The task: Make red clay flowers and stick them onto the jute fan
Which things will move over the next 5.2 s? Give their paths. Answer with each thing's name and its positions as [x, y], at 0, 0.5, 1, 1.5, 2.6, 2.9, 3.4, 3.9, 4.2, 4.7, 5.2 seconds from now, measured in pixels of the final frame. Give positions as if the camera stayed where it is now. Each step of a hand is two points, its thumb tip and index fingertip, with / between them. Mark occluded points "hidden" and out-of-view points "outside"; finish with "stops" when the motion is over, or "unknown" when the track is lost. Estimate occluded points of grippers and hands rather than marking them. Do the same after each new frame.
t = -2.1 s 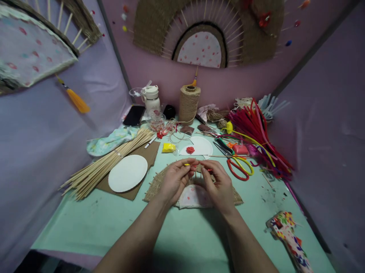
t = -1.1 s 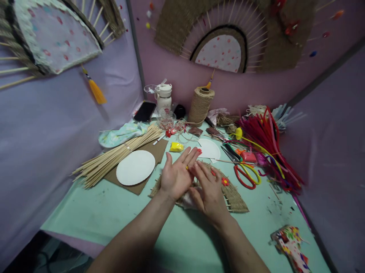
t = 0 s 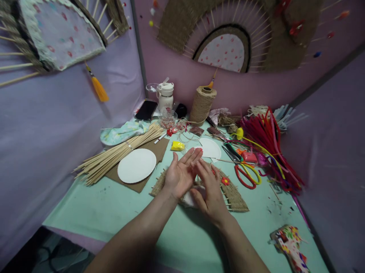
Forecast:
small yellow clay ball: [184, 170] [186, 173] hidden hidden [185, 172] [185, 171] [187, 179] hidden hidden hidden hidden
left hand: [177, 151]/[194, 147] [180, 153]/[192, 149] [174, 151]/[192, 148] [170, 151]/[192, 149] [168, 151]/[189, 148] [170, 150]/[191, 148] [176, 152]/[198, 151] [171, 152]/[184, 151] [171, 153]/[181, 153] stops
right hand: [190, 189]/[194, 164] [194, 192]/[188, 175] [182, 195]/[184, 169] [181, 198]/[184, 168] [181, 199]/[185, 167] [182, 198]/[186, 166] [191, 179]/[187, 174] [212, 161]/[213, 152] [203, 162]/[202, 155] [203, 162]/[200, 158] [205, 170]/[200, 161]

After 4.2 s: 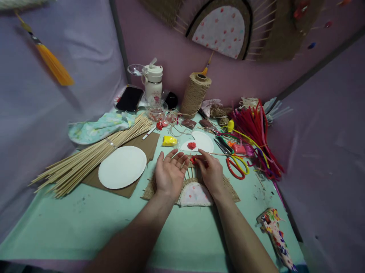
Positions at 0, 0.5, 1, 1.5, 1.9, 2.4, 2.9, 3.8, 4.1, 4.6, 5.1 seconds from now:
yellow clay packet: [170, 141] [170, 141] [170, 141] [170, 141] [170, 141] [170, 141] [170, 141] [172, 136] [191, 151] [188, 163] [188, 163]
left hand: [164, 152]/[176, 151] [164, 153]/[174, 152] [166, 153]/[173, 152] [167, 154]/[173, 152] [167, 154]/[173, 152] [172, 153]/[174, 151] [177, 155]/[170, 144] [184, 122]/[181, 117] [196, 162]/[202, 150] [187, 173]/[195, 165] [184, 172]/[195, 164]
right hand: [198, 159]/[197, 151] [198, 158]/[194, 154] [200, 167]/[194, 157] [200, 167]/[195, 157] [201, 166]/[196, 155] [237, 159]/[248, 151] [275, 165]/[285, 161] [171, 215]/[170, 218] [184, 218]/[178, 218] [206, 178]/[205, 180] [208, 175]/[203, 171]

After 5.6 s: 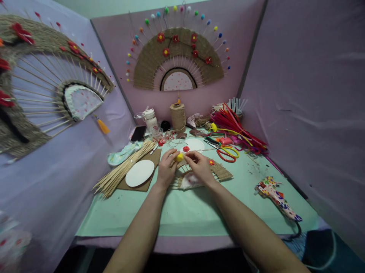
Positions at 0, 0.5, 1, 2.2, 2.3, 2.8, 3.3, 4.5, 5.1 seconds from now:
yellow clay packet: [180, 157] [180, 158] [181, 159] [183, 159] [183, 159] [172, 143] [170, 147] stops
left hand: [177, 160]/[181, 153] [179, 161]/[181, 154] [181, 161]/[183, 155] [182, 161]/[183, 156] [181, 161]/[182, 156] [173, 141]/[172, 139] [184, 148]/[186, 150] [177, 149]/[176, 153] [194, 146]/[198, 141]
right hand: [185, 156]/[184, 157] [188, 157]/[183, 158] [185, 160]/[181, 157] [188, 161]/[186, 161] [188, 162]/[186, 161] [198, 146]/[199, 145] [192, 151]/[191, 147] [199, 149]/[197, 146] [207, 145]/[204, 143]

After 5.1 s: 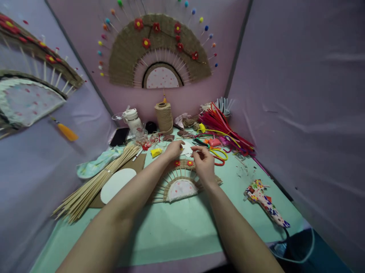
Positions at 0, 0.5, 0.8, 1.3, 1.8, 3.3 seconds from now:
left hand: [182, 150]/[186, 145] [173, 146]/[176, 142] [176, 155]/[174, 148] unknown
right hand: [194, 151]/[191, 148] [193, 153]/[189, 150] [186, 151]/[182, 149] [184, 153]/[178, 146] [184, 149]/[179, 145] [180, 146]/[181, 147]

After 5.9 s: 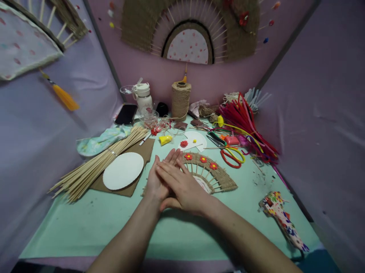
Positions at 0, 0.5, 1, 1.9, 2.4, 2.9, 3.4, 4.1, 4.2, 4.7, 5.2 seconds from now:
small red clay piece: hidden [170, 172] [177, 170] [184, 165] [196, 160] hidden hidden hidden hidden [190, 151] [191, 153]
left hand: [160, 154]/[172, 147] [152, 152]/[172, 147] [171, 154]/[179, 153] [186, 164]/[182, 164] [184, 162]/[180, 163] [178, 160]/[174, 159] [177, 160]/[174, 160] [160, 150]/[165, 165] [164, 151]/[168, 164] [179, 162]/[177, 152] [176, 160]/[177, 154]
right hand: [156, 212]/[155, 167] [178, 172]/[174, 169] [180, 170]/[175, 168] [186, 167]/[183, 165] [195, 159]/[196, 162] [186, 142]/[184, 144] [185, 143]/[185, 143] [188, 143]/[185, 142] [188, 146]/[185, 146] [193, 152]/[189, 152] [193, 154]/[189, 153]

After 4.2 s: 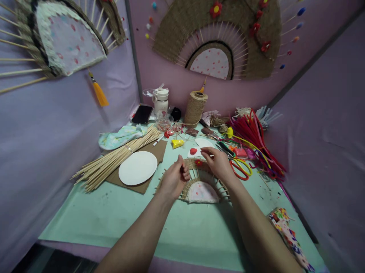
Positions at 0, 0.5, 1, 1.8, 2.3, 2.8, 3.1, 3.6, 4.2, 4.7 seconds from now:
small red clay piece: hidden [206, 157] [206, 159] [199, 162] [182, 167] [181, 170] [181, 172] [181, 175] hidden hidden
left hand: [184, 154]/[184, 167] [195, 166]/[193, 156] [192, 164]/[192, 158] [182, 157]/[190, 156] [163, 152]/[181, 145] [160, 153]/[182, 146] [157, 153]/[179, 146] [166, 155]/[185, 150] [160, 153]/[179, 147] [159, 153]/[180, 147]
right hand: [203, 152]/[199, 151] [209, 159]/[204, 157] [209, 160]/[204, 158] [205, 164]/[200, 162] [186, 183]/[186, 160] [178, 193]/[178, 166] [175, 199]/[176, 166] [187, 196]/[189, 160] [179, 203]/[179, 167] [178, 204]/[177, 168]

